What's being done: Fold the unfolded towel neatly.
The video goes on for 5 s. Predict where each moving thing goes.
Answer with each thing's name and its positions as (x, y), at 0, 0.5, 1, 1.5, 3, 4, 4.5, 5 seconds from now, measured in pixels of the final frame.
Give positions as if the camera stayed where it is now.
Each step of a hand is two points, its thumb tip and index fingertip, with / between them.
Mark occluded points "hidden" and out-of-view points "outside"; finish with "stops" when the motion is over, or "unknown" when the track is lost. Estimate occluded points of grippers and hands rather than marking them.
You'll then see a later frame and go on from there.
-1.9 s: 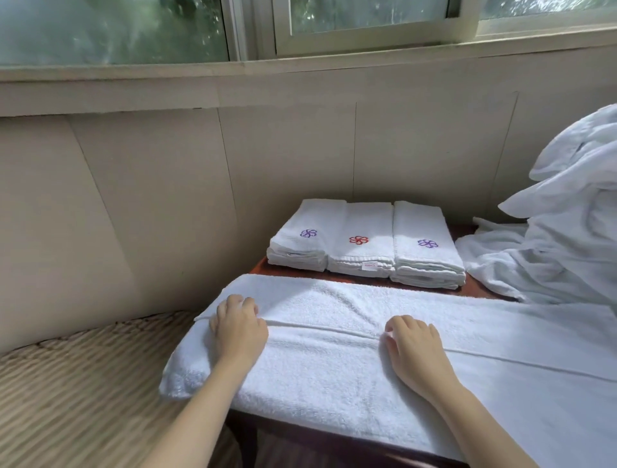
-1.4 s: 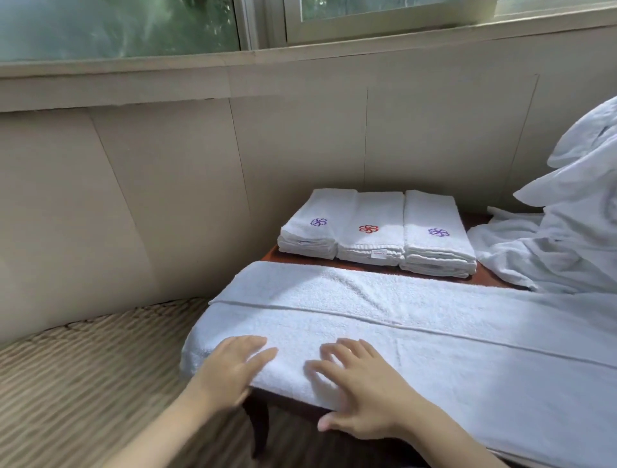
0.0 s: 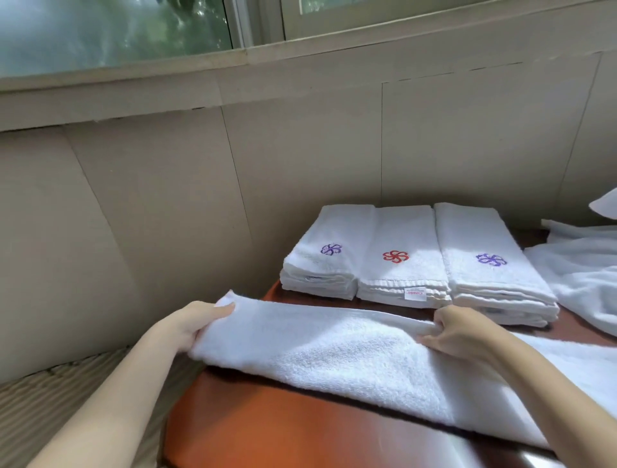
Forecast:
white towel with red flower emblem: (400, 367) (452, 440) outside outside outside outside outside outside
left hand: (236, 306)/(233, 321) (247, 312)/(246, 324) (317, 336)/(308, 323) (545, 421)/(521, 394) (595, 408)/(576, 386) (591, 421)/(532, 364) (319, 355)/(309, 330) (259, 353)/(213, 359)
right hand: (411, 332)/(441, 337) (497, 385)/(529, 400) outside outside outside outside (465, 398)/(461, 368) (441, 375)/(460, 340)

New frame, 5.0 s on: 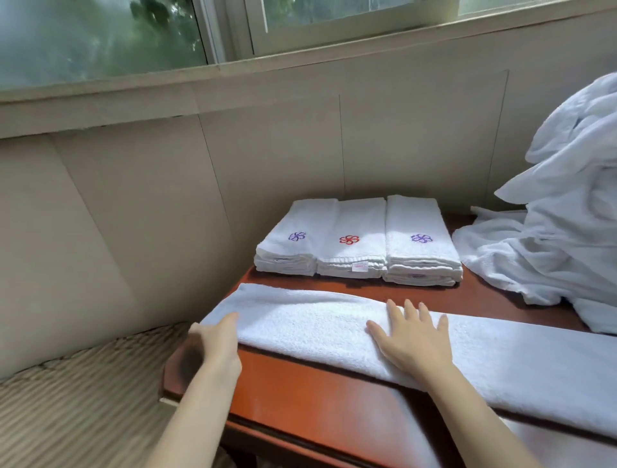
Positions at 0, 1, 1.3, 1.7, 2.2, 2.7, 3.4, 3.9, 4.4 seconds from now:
white towel with red flower emblem: (443, 349) (516, 371) (526, 371) (528, 376) (517, 378) (572, 362) (582, 381) (576, 384) outside
left hand: (235, 314)/(199, 323) (342, 316)/(328, 294) (353, 333)/(333, 307) (346, 335)/(333, 310) (328, 327)/(332, 323) (433, 323)/(410, 293) (488, 348)/(460, 350) (483, 361)/(422, 323) (468, 302)/(460, 301)
right hand: (370, 319)/(389, 297) (432, 324)/(448, 309) (441, 323)/(445, 325) (459, 331)/(488, 335) (472, 346)/(472, 332) outside outside outside (510, 350)/(500, 293)

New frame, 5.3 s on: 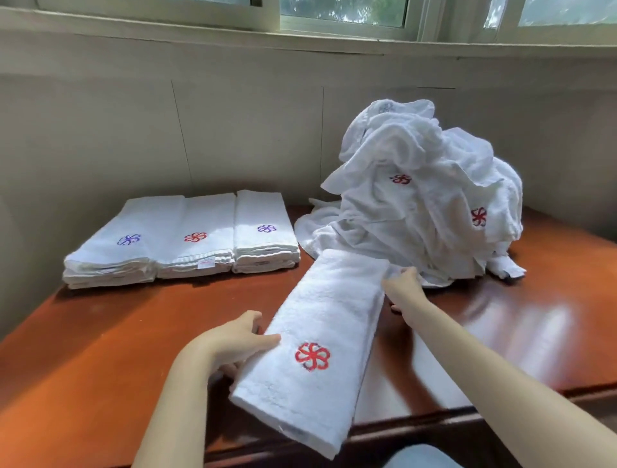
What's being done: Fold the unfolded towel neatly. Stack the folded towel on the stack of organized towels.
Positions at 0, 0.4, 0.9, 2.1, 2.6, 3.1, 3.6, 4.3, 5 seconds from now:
white towel with red flower emblem: (320, 338) (319, 345) (326, 352) (334, 357) (316, 367) (200, 193) (194, 223) (196, 223) (193, 212)
left hand: (282, 334)/(263, 310) (286, 358)/(279, 320) (315, 333)/(290, 293) (319, 322)/(301, 280) (292, 346)/(300, 294) (171, 156)/(151, 148) (171, 231)/(157, 225) (175, 228)/(164, 218) (205, 255)/(203, 229)
right hand: (383, 278)/(393, 274) (350, 276)/(374, 264) (380, 275)/(376, 272) (367, 304)/(380, 281) (346, 312)/(336, 282) (227, 143)/(228, 129) (206, 202)/(220, 197) (200, 210)/(201, 212) (213, 235)/(229, 234)

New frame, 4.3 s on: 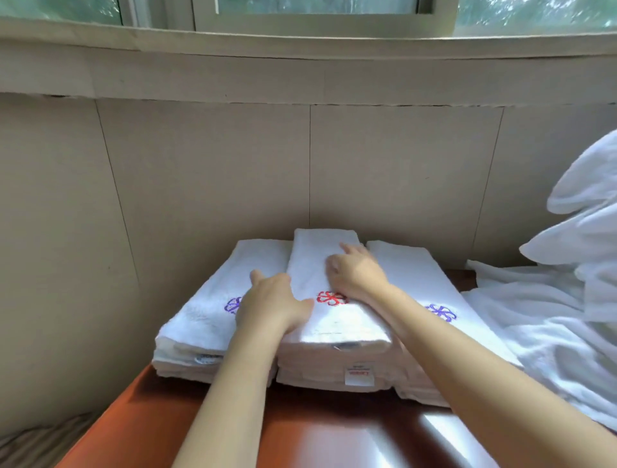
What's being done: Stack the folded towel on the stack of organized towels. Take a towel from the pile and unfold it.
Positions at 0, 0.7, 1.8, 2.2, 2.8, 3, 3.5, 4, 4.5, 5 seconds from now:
white towel with red flower emblem: (330, 288) (341, 280) (339, 278) (342, 279) (336, 281) (336, 283) (331, 281) stops
white towel with gray-purple flower emblem: (585, 176) (585, 176) (585, 176) (585, 176) (585, 176) (585, 176) (585, 176) (585, 176) (585, 176) (605, 161)
left hand: (308, 297)/(290, 277) (360, 360)/(352, 307) (302, 327)/(281, 306) (286, 318)/(282, 312) (303, 319)/(292, 327) (290, 297)/(259, 289) (328, 304)/(299, 286) (429, 373)/(406, 335) outside outside
right hand: (332, 267)/(330, 269) (373, 322)/(388, 318) (378, 328)/(379, 331) (381, 319)/(386, 318) (377, 332)/(380, 332) (380, 304)/(386, 284) (350, 304)/(362, 284) outside outside outside

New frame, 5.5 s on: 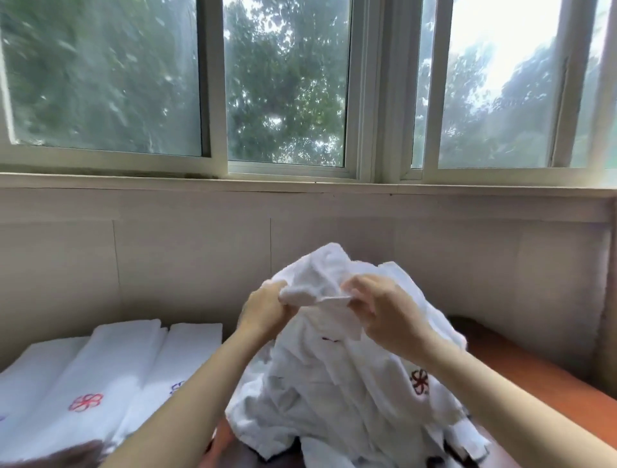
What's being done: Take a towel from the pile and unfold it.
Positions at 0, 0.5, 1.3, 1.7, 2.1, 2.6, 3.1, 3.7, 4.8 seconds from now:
white towel with gray-purple flower emblem: (313, 278) outside outside outside outside outside outside outside outside
left hand: (297, 298)/(290, 304) outside outside outside outside outside unknown
right hand: (354, 299)/(346, 298) outside outside outside outside outside/(242, 447) (296, 173)/(313, 140) outside outside

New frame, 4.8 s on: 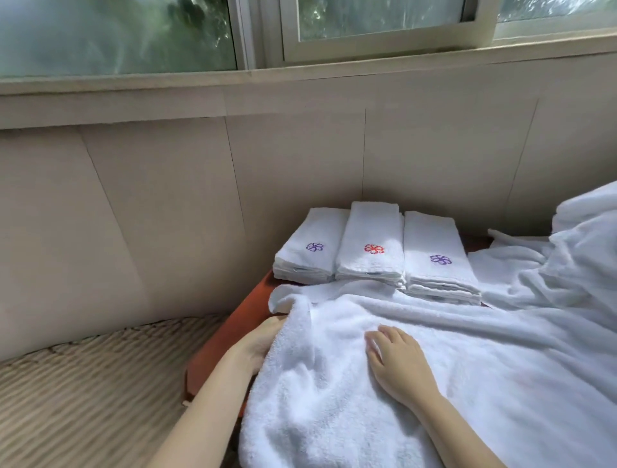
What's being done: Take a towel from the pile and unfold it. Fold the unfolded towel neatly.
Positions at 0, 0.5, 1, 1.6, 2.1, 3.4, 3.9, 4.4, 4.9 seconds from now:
white towel with gray-purple flower emblem: (434, 381) (423, 373) (425, 374) (432, 399) (449, 406) (407, 386) (411, 369) (438, 406) (453, 421)
left hand: (309, 327)/(305, 332) (266, 296)/(270, 301) (255, 359)/(248, 341) (272, 352)/(264, 328) (554, 392)/(539, 379) (303, 310)/(310, 302) (288, 281)/(293, 268) (258, 331)/(268, 329) (283, 335)/(293, 329)
right hand: (369, 343)/(364, 331) (368, 343)/(363, 331) (371, 345)/(364, 331) (409, 348)/(402, 337) outside (502, 337)/(499, 338) (525, 288)/(531, 289) (524, 393)/(532, 378) (540, 426)/(529, 417)

